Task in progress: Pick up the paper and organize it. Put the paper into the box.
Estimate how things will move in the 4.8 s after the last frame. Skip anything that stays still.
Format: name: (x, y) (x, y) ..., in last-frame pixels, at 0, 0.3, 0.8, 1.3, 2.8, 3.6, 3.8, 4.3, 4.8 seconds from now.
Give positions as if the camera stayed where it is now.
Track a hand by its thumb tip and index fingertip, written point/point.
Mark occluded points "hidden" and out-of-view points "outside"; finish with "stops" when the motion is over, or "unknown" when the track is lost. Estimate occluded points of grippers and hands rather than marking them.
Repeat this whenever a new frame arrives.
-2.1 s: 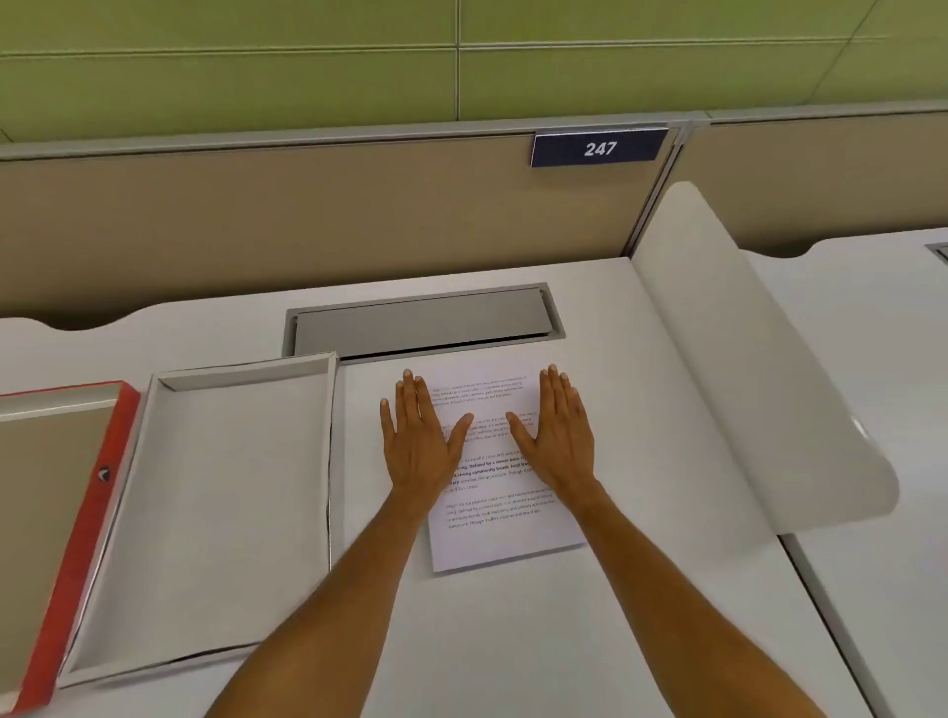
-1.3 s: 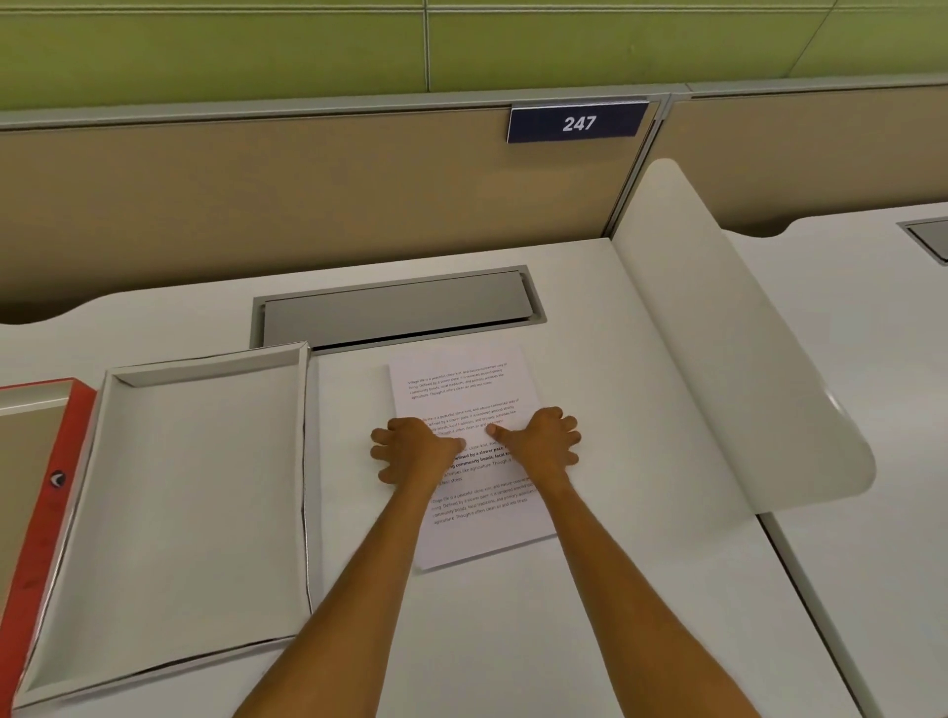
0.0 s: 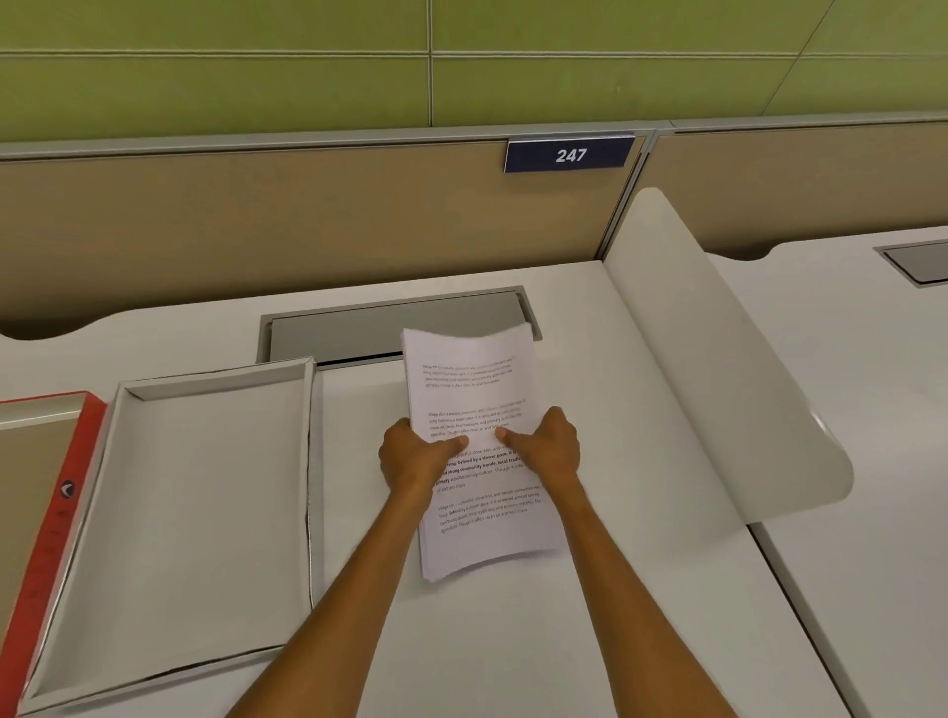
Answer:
stack of printed paper: (483, 452) (507, 392) (507, 421) (501, 420) (173, 512) (185, 504) (189, 504) (184, 505) (177, 506)
left hand: (468, 436)/(437, 425) (471, 392)/(430, 366) (478, 421)/(438, 396) (472, 429)/(421, 384) (128, 503)/(138, 472) (156, 500)/(149, 474) (158, 501)/(149, 474) (157, 504)/(136, 493) (152, 498)/(135, 499)
right hand: (498, 425)/(534, 421) (533, 384)/(566, 357) (529, 418)/(559, 386) (521, 422)/(559, 382) (220, 474)/(264, 452) (244, 478)/(277, 462) (248, 479)/(281, 461) (244, 488)/(284, 453) (229, 477)/(286, 459)

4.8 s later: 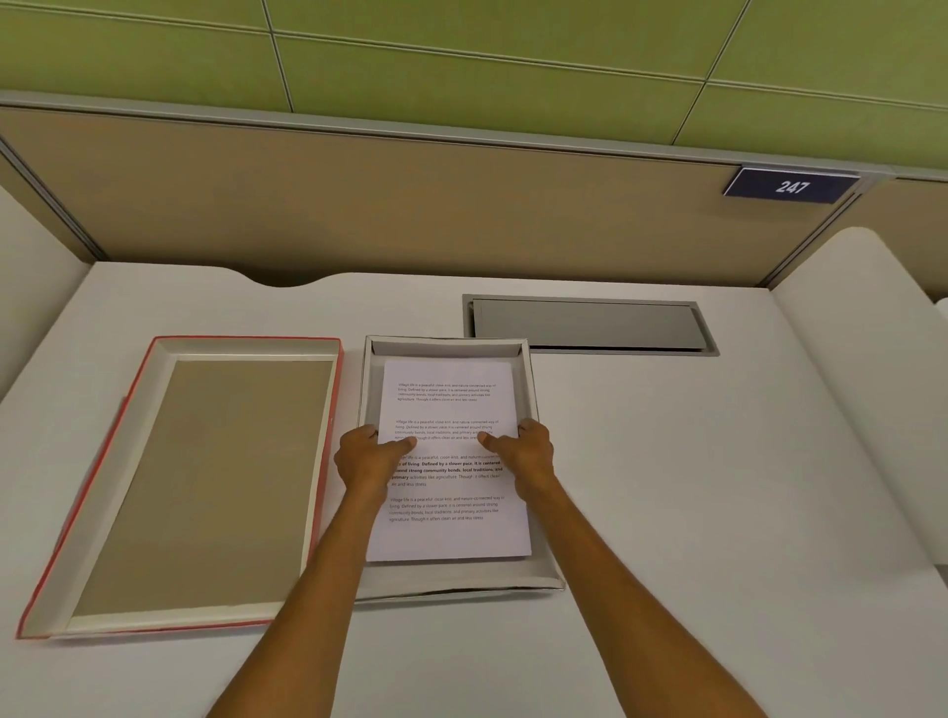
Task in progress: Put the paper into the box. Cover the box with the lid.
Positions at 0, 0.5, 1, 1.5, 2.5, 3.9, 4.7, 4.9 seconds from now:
red box lid: (210, 477) (210, 477) (210, 477) (210, 477) (210, 477) (229, 445) (407, 428) (438, 439)
left hand: (414, 441)/(395, 439) (426, 478)/(400, 449) (474, 556)/(465, 545) (470, 572)/(470, 560) (188, 452)/(187, 452) (156, 447)/(106, 384) (286, 423)/(320, 443) (339, 431)/(347, 421)
right hand: (479, 434)/(510, 427) (490, 408)/(515, 394) (468, 361)/(454, 345) (470, 371)/(449, 359) (357, 364)/(373, 352) (160, 389)/(179, 379) (513, 378)/(495, 399) (550, 420)/(537, 425)

